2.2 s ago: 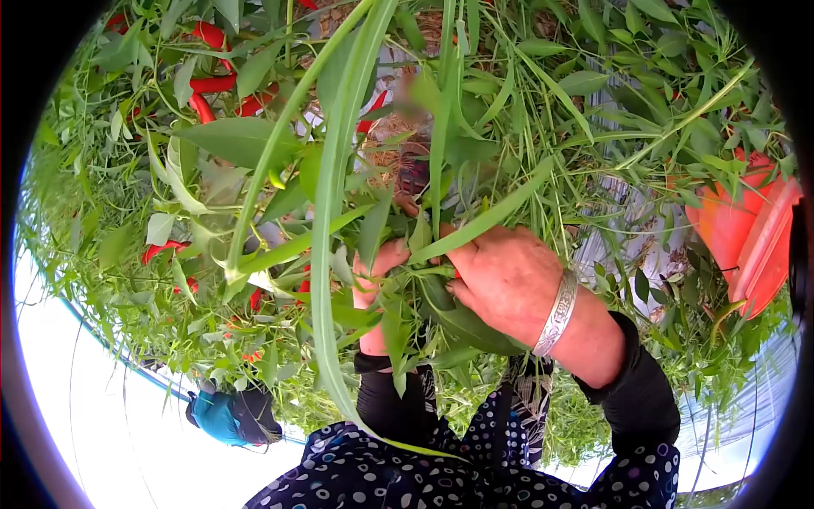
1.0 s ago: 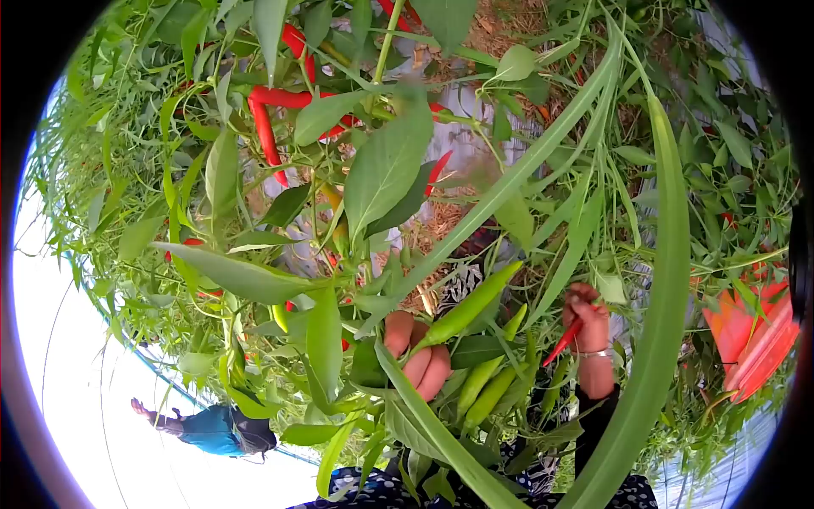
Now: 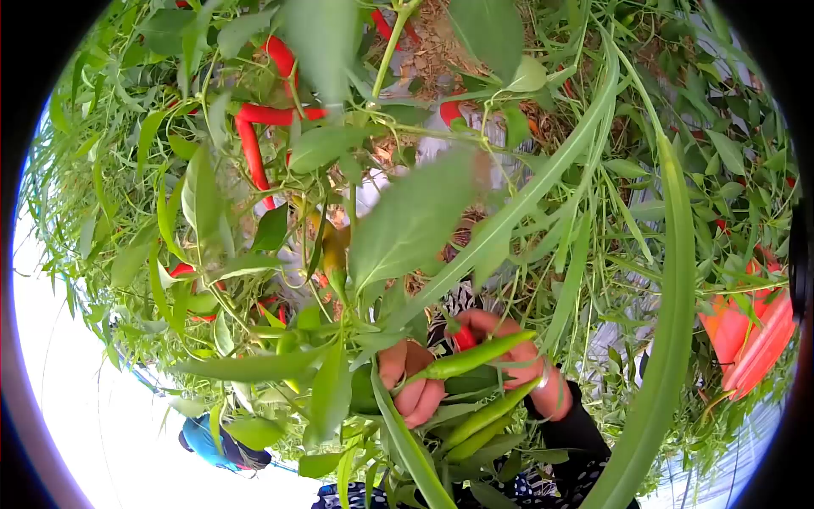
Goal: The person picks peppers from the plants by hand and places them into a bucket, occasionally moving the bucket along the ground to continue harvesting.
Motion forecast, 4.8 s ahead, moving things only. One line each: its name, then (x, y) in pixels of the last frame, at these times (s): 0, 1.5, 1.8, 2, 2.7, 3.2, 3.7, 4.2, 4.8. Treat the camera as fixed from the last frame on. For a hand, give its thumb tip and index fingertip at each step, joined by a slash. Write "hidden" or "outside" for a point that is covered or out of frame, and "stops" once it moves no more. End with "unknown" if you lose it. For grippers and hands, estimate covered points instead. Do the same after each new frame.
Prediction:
handful of red chili peppers: (466, 338) (678, 440) (634, 471) (613, 499) outside outside hidden hidden hidden
left hand: (363, 395)/(388, 393) (561, 329)/(559, 308) (554, 320)/(549, 299) (560, 343)/(517, 298) outside outside (424, 496)/(411, 460) (250, 217)/(245, 211) (388, 186)/(365, 151)
right hand: (464, 345)/(457, 320) (671, 422)/(674, 412) (667, 439)/(671, 420) (644, 457)/(651, 440) outside outside unknown

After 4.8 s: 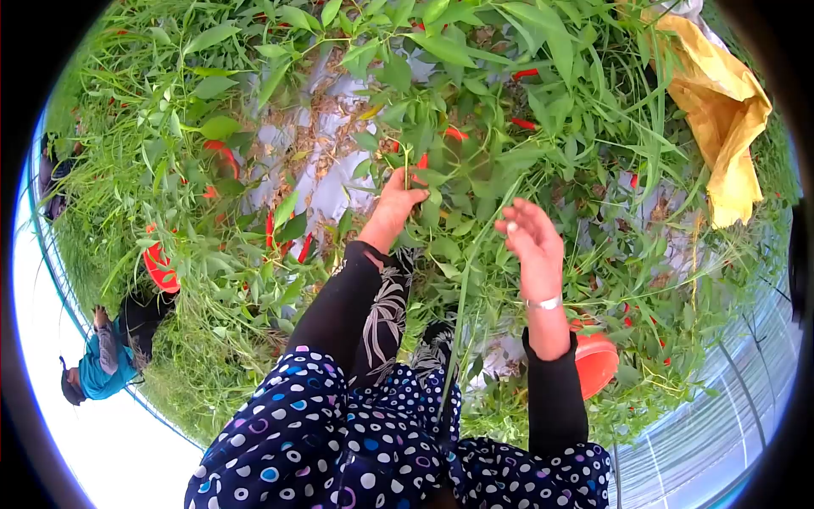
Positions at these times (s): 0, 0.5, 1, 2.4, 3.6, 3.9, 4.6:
handful of red chili peppers: hidden hidden (540, 166) hidden (507, 220) (482, 287) (447, 195)
left hand: (423, 191)/(418, 173) (449, 241)/(455, 217) (445, 222)/(452, 220) (433, 223)/(450, 216) (433, 234)/(443, 235) (432, 233)/(440, 237) (444, 238)/(448, 235)
right hand: (512, 232)/(516, 206) (468, 179)/(464, 148) (508, 226)/(531, 192) (500, 287)/(502, 274) (469, 239)/(466, 233) (482, 285)/(483, 277) (448, 210)/(464, 198)

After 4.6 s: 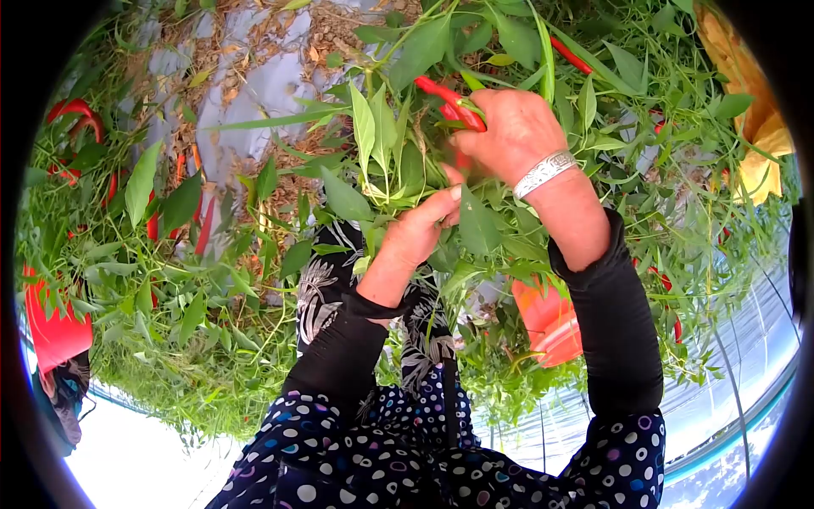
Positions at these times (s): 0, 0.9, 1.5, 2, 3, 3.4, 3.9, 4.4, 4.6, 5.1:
handful of red chili peppers: (458, 107) (524, 106) (435, 94) (456, 124) (504, 129) (619, 237) (593, 382) hidden hidden hidden
left hand: (455, 189)/(458, 183) (467, 193)/(462, 188) (465, 195)/(462, 188) (469, 195)/(466, 189) (459, 196)/(455, 195) (443, 191)/(443, 177) (430, 173)/(451, 159) (448, 198)/(439, 198) (440, 200)/(442, 193) (442, 193)/(451, 193)
right hand: (462, 135)/(490, 115) (443, 97)/(438, 88) (450, 95)/(448, 82) (470, 139)/(470, 120) (495, 133)/(488, 103) (638, 236)/(631, 209) (607, 375)/(609, 370) (491, 181)/(482, 172) (474, 187)/(475, 182) (456, 176)/(471, 164)

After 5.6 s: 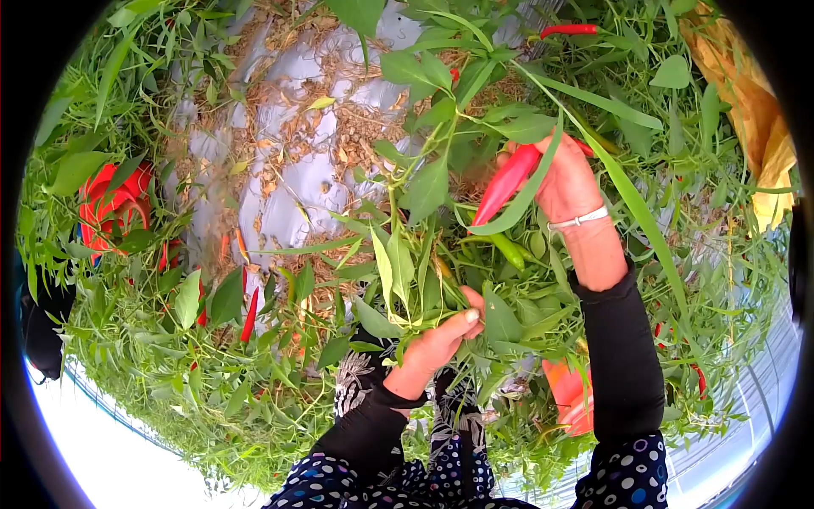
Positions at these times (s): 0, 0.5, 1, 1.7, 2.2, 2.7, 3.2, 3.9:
handful of red and brownish chili peppers: (509, 182) (491, 132) (457, 75) (553, 34) (641, 91) (617, 194) (707, 395) hidden
left hand: (473, 312)/(481, 310) (487, 310)/(485, 309) (491, 311)/(486, 308) (487, 306)/(488, 307) (483, 302)/(486, 303) (479, 302)/(483, 299) (393, 198)/(426, 185) (549, 202)/(489, 179)
right hand: (532, 139)/(518, 128) (471, 67)/(478, 64) (458, 56)/(463, 50) (498, 14)/(498, 2) (588, 32)/(600, 32) (607, 156)/(604, 146) (732, 381)/(730, 370) (595, 425)/(602, 415)

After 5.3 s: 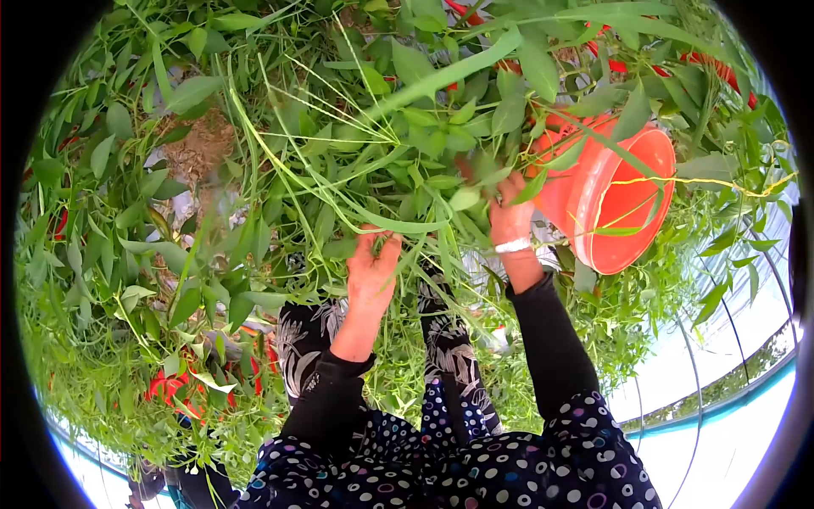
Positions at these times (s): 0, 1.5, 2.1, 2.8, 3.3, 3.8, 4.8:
handful of red chili peppers: hidden (342, 245) (335, 233) (327, 225) (330, 229) (334, 224) (330, 221)
single red chili pepper: hidden hidden hidden (385, 97) (388, 108) (394, 136) hidden
left hand: (394, 237)/(390, 228) (362, 226)/(358, 209) (348, 226)/(342, 216) (344, 227)/(342, 213) (327, 218)/(338, 215) (332, 214)/(340, 201) (295, 212)/(321, 191)
right hand: (488, 193)/(489, 180) (454, 206)/(447, 179) (370, 133)/(374, 116) (399, 102)/(408, 91) (412, 121)/(420, 107) (421, 145)/(417, 121) (452, 228)/(450, 206)

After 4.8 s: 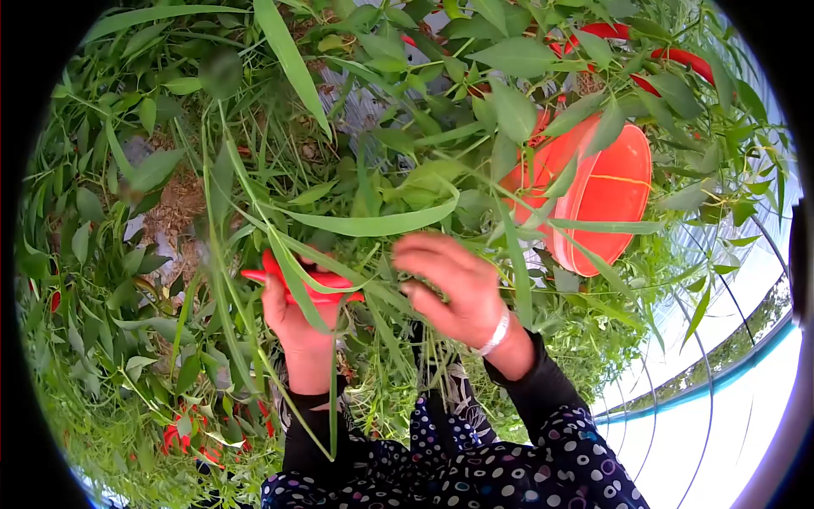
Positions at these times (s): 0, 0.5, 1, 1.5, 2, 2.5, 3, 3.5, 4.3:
handful of red chili peppers: (305, 282) (343, 293) (345, 284) (359, 281) (367, 280) (376, 277) (383, 277) (426, 284) (637, 315)
few slender red chili peppers: hidden hidden (493, 258) (474, 217) (459, 186) (460, 179) (465, 181) (497, 223) hidden
left hand: (271, 280)/(292, 254) (304, 279)/(329, 273) (315, 269)/(337, 265) (328, 265)/(351, 262) (337, 262)/(355, 260) (344, 261)/(364, 257) (353, 261)/(371, 258) (415, 282)/(423, 274) (643, 304)/(639, 291)
right hand: (423, 275)/(417, 256) (495, 158)/(499, 142) (502, 206)/(506, 195) (468, 173)/(480, 158) (489, 153)/(498, 137) (490, 157)/(499, 143) (491, 154)/(488, 147) (490, 228)/(482, 217) (656, 266)/(656, 256)

